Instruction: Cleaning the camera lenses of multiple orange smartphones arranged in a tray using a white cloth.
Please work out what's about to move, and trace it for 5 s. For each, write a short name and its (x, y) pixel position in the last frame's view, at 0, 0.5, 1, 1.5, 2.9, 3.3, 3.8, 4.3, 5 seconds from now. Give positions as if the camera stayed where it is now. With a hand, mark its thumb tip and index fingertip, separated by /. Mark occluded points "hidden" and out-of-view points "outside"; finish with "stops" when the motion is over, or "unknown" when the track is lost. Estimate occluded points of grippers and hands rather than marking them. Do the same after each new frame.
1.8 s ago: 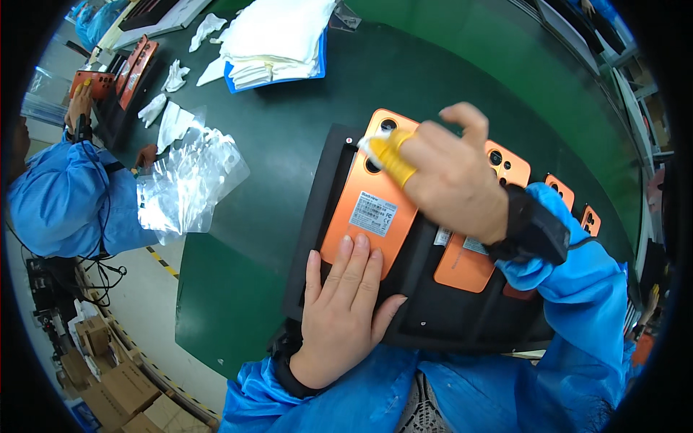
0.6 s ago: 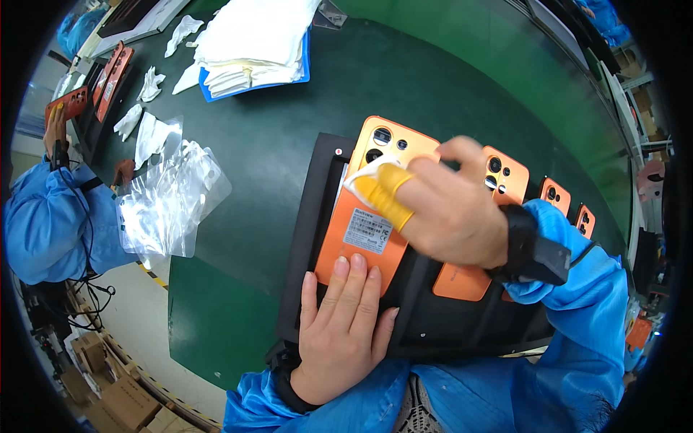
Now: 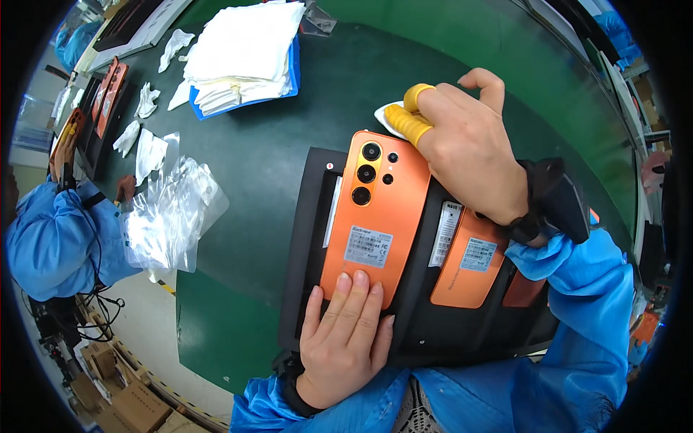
small white cleaning cloth: (390, 117) (393, 177) (382, 169) (395, 173) (391, 174) (412, 179) (400, 199) (328, 256) (354, 272)
right hand: (415, 135)/(397, 120) (413, 203)/(408, 188) (419, 183)/(399, 173) (422, 195)/(422, 190) (420, 196)/(404, 184) (447, 198)/(423, 184) (430, 223)/(409, 205) (352, 280)/(355, 273) (402, 274)/(364, 269)

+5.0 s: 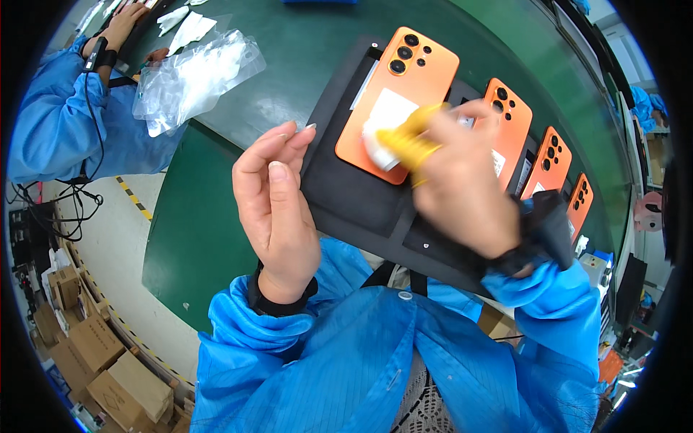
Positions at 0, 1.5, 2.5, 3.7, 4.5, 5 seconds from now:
small white cleaning cloth: (379, 146) (490, 236) (532, 256) (583, 251) (567, 221) (581, 208)
left hand: (270, 165)/(280, 129) (331, 152)/(330, 134) (480, 281)/(498, 269) (493, 307)/(510, 289) (489, 310)/(503, 292) (488, 309)/(499, 291)
right hand: (424, 161)/(390, 143) (497, 260)/(494, 254) (531, 276)/(532, 276) (579, 273)/(585, 260) (559, 245)/(564, 230) (577, 231)/(581, 214)

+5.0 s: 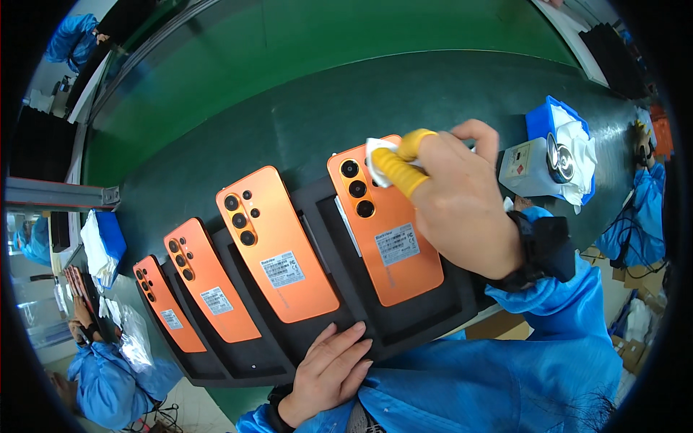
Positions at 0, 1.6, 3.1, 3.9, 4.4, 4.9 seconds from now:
small white cleaning cloth: (379, 160) (436, 293) (520, 238) (513, 229) (515, 227) (244, 234)
black tray of orange phones: (254, 290) (254, 290) (264, 328) (256, 315) stops
left hand: (370, 362)/(367, 342) (361, 355)/(361, 341) (165, 364)/(177, 354) (180, 354)/(162, 342) (336, 370)/(304, 335) (356, 373)/(314, 330)
right hand: (413, 186)/(390, 164) (444, 315)/(444, 314) (471, 261)/(476, 234) (504, 241)/(510, 221) (537, 245)/(533, 229) (287, 231)/(268, 221)

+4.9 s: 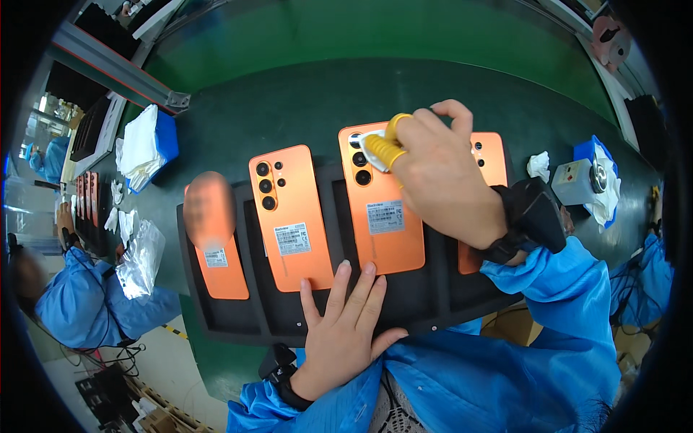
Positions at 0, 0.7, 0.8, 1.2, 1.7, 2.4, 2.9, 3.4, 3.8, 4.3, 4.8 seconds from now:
small white cleaning cloth: (374, 149) (404, 133) (395, 143) (379, 162) (386, 166) (386, 148) (380, 135) (413, 141) (390, 161) (539, 170) (552, 210)
left hand: (404, 335)/(377, 280) (404, 335)/(378, 292) (404, 334)/(377, 293) (403, 334)/(378, 293) (404, 333)/(378, 295) (403, 337)/(377, 296) (403, 336)/(377, 295) (405, 332)/(386, 293) (402, 331)/(380, 292) (407, 317)/(387, 281) (272, 295)/(243, 275)
right hand: (404, 164)/(388, 151) (445, 138)/(408, 125) (435, 144)/(404, 135) (413, 164)/(381, 156) (423, 169)/(392, 163) (420, 141)/(387, 139) (422, 158)/(390, 150) (447, 152)/(422, 138) (429, 166)/(420, 159) (551, 181)/(544, 158) (552, 216)/(560, 186)

